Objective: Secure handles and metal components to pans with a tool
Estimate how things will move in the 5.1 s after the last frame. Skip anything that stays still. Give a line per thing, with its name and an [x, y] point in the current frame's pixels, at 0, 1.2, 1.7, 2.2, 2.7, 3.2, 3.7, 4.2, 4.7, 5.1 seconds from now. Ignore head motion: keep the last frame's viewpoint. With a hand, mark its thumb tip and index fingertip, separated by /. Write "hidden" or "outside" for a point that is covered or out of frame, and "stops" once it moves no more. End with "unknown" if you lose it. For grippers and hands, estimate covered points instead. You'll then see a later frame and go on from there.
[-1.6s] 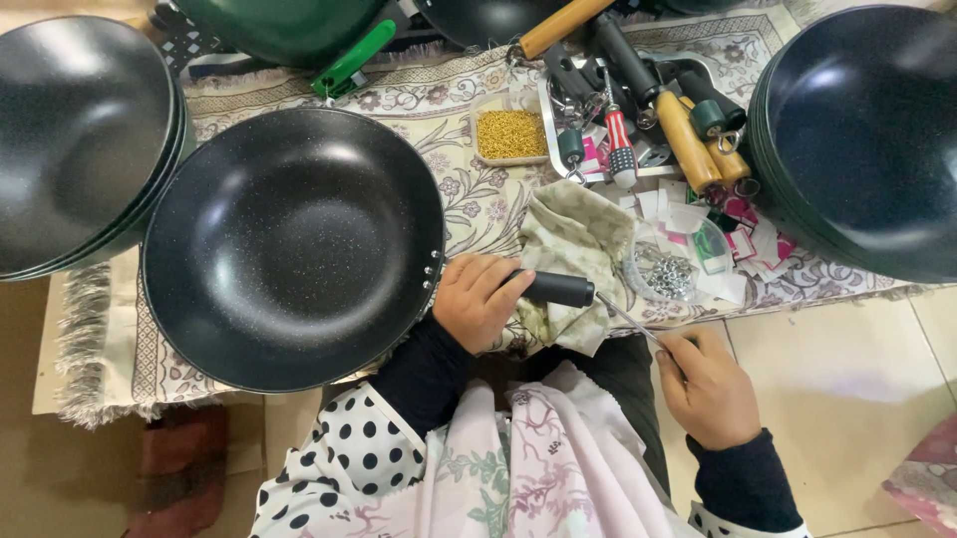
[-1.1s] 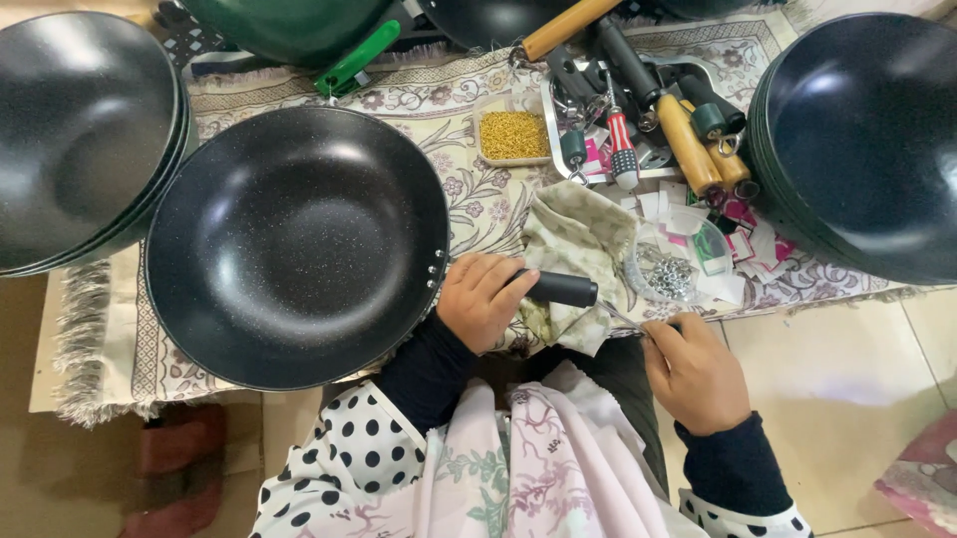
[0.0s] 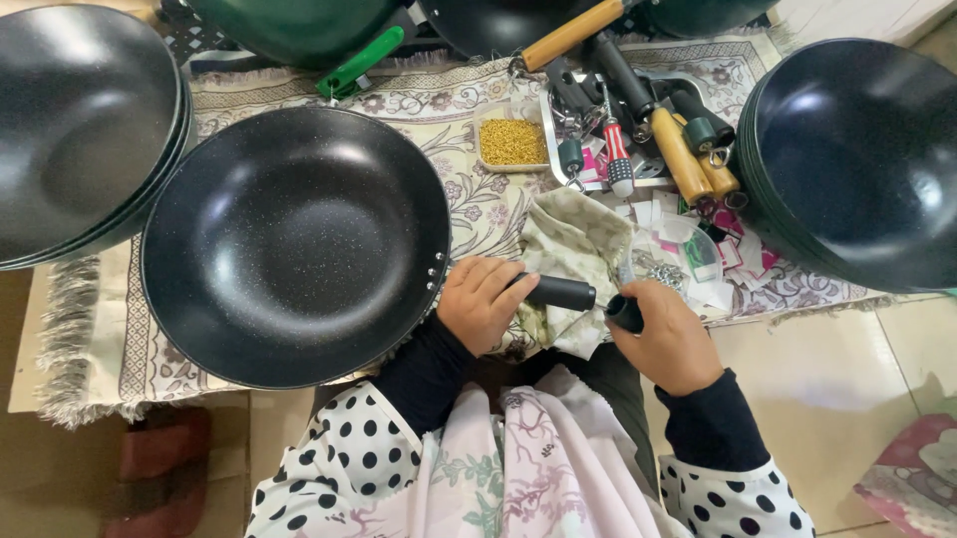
dark green handle end cap with ring bolt: [625, 312] [608, 320] [617, 316] [619, 314] [614, 321] [607, 322] [606, 325] [607, 316] [612, 314] [604, 312]
left hand: [525, 290]/[539, 275] [522, 289]/[538, 281] [519, 287]/[538, 281] [519, 289]/[539, 283] [520, 290]/[538, 283] [524, 292]/[539, 285] [524, 292]/[537, 286] [522, 302]/[538, 283] [561, 315]/[570, 300] [582, 306]/[580, 299]
right hand: [614, 318]/[622, 285] [620, 335]/[605, 299] [616, 331]/[631, 295] [617, 327]/[632, 297] [609, 333]/[622, 300] [602, 332]/[611, 302] [596, 344]/[609, 308] [599, 327]/[603, 299] [608, 316]/[603, 289] [614, 293]/[608, 286]

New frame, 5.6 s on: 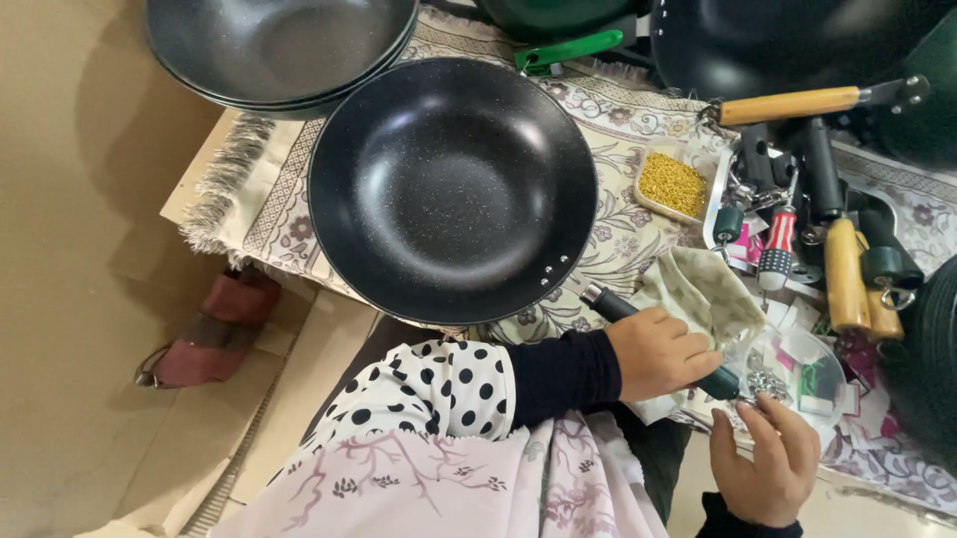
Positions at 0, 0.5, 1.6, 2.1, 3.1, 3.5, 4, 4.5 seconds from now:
dark green handle end cap with ring bolt: [721, 383] [713, 386] [701, 387] stops
left hand: [701, 355]/[709, 356] [705, 367]/[702, 359] [680, 380]/[705, 354] stops
right hand: [723, 406]/[738, 407] [739, 403]/[739, 395] [731, 401]/[736, 383] [713, 405]/[737, 393] [720, 400]/[727, 389] [738, 397]/[751, 375] [732, 400]/[735, 379] [717, 404]/[730, 394]

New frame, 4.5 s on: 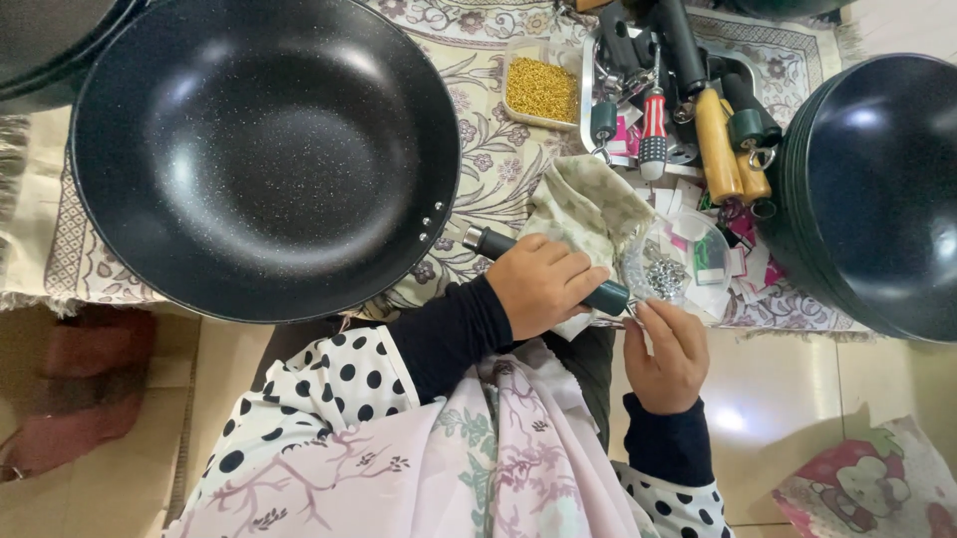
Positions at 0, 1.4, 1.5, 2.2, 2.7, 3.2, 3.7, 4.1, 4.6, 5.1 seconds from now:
right hand: [631, 312]/[639, 301] [622, 317]/[630, 297] [626, 317]/[632, 296] [621, 315]/[629, 293] [636, 315]/[641, 297] [635, 313]/[630, 291] [638, 307]/[630, 282] [626, 305]/[620, 285] [645, 310]/[628, 283] [609, 316]/[627, 282]

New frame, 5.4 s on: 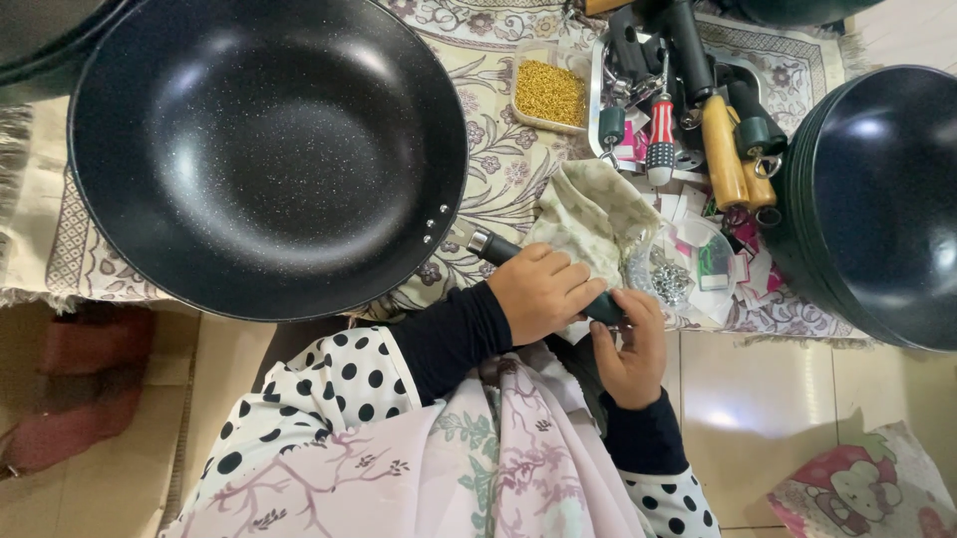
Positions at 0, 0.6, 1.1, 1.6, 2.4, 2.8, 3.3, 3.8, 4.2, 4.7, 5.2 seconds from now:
right hand: [598, 320]/[621, 288] [619, 323]/[629, 306] [616, 317]/[625, 297] [621, 318]/[629, 291] [632, 318]/[625, 285] [635, 312]/[615, 306] [615, 329]/[622, 306] [630, 325]/[612, 323] [637, 311]/[615, 343] [603, 328]/[623, 309] [636, 316]/[614, 337]

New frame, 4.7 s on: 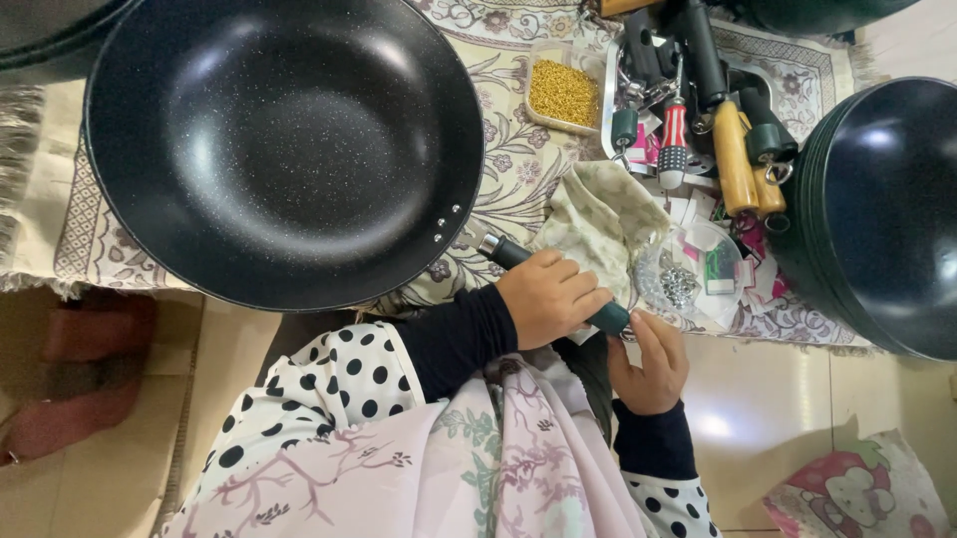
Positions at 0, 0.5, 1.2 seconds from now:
right hand: [612, 330]/[633, 311] [645, 319]/[622, 339] [626, 330]/[633, 318]

